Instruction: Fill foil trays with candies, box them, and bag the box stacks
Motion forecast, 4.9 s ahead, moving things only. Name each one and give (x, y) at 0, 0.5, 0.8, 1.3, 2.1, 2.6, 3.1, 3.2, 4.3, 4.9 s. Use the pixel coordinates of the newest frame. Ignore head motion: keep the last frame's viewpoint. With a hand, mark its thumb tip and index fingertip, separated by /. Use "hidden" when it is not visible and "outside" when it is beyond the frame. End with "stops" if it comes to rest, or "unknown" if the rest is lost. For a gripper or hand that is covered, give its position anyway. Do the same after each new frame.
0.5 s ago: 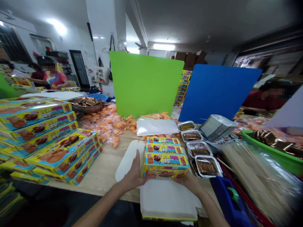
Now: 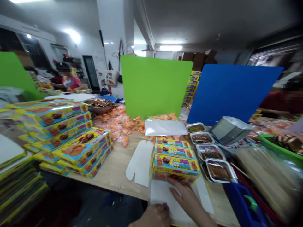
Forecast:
yellow candy box: (84, 145) (84, 145) (84, 145) (82, 149) (136, 172) (176, 189) (172, 213) (175, 217) outside (181, 208)
yellow candy box: (89, 158) (89, 158) (89, 158) (90, 162) (141, 168) (176, 172) stops
yellow candy box: (93, 166) (93, 166) (93, 166) (93, 166) (93, 166) (89, 158) (97, 172) (96, 172) (185, 189) (180, 184)
left hand: (169, 221)/(167, 218) (139, 200)/(139, 187) (54, 163)/(61, 161) (65, 168)/(71, 160) unknown
right hand: (171, 190)/(166, 180) (157, 181)/(156, 178) (110, 135)/(118, 131) (104, 139)/(110, 133) unknown

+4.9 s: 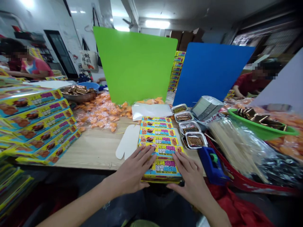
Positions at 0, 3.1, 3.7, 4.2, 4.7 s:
clear plastic bag: hidden (131, 220) outside outside outside
right hand: (169, 181)/(173, 154) (133, 177)/(132, 178) outside/(147, 224) outside unknown

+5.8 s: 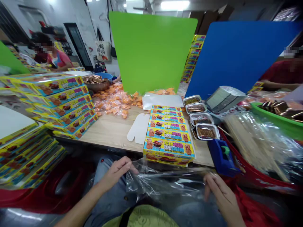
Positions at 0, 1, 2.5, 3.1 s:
clear plastic bag: (168, 184) (165, 178) (158, 191) (160, 187)
right hand: (208, 177)/(203, 181) (199, 172)/(192, 178) (192, 192)/(187, 194) (197, 198)/(191, 196)

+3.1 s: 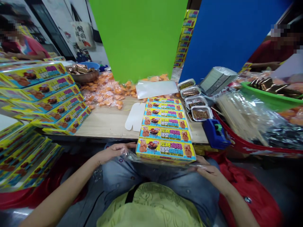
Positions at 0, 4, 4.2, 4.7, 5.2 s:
yellow candy box: (164, 113) (181, 99) (175, 101) (180, 111) (191, 98)
yellow candy box: (164, 107) (187, 80) (177, 86) (182, 97) (197, 78)
yellow candy box: (164, 100) (203, 34) (186, 54) (190, 65) outside
yellow candy box: (166, 150) (170, 136) (169, 135) (173, 140) (172, 134)
yellow candy box: (165, 122) (177, 113) (173, 114) (177, 122) (187, 113)
yellow candy box: (165, 134) (173, 126) (171, 126) (175, 134) (182, 128)
clear plastic bag: (162, 165) (177, 111) (173, 110) (178, 113) (189, 98)
left hand: (126, 151)/(126, 157) (138, 66)/(135, 74) (143, 72)/(142, 80) (137, 61)/(138, 72) outside/(127, 17)
right hand: (195, 169)/(190, 169) (225, 70)/(225, 76) (210, 79)/(209, 84) (218, 84)/(219, 88) (251, 47)/(250, 45)

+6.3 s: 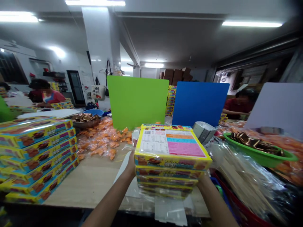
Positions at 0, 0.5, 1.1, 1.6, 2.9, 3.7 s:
yellow candy box: (169, 172) (165, 164) (166, 171) (166, 171) hidden hidden
yellow candy box: (171, 148) (167, 144) (167, 156) (167, 156) hidden hidden
yellow candy box: (162, 206) (161, 208) (161, 214) (161, 214) hidden hidden
yellow candy box: (165, 187) (163, 189) (163, 195) (163, 195) hidden hidden
yellow candy box: (164, 193) (162, 199) (162, 205) (162, 205) hidden hidden
clear plastic bag: (167, 177) (164, 172) (165, 174) (170, 136) (159, 195) (149, 220)
left hand: (140, 138)/(146, 137) (128, 137)/(140, 129) (134, 142)/(139, 144) (124, 97)/(127, 104) (113, 214)/(119, 215) outside

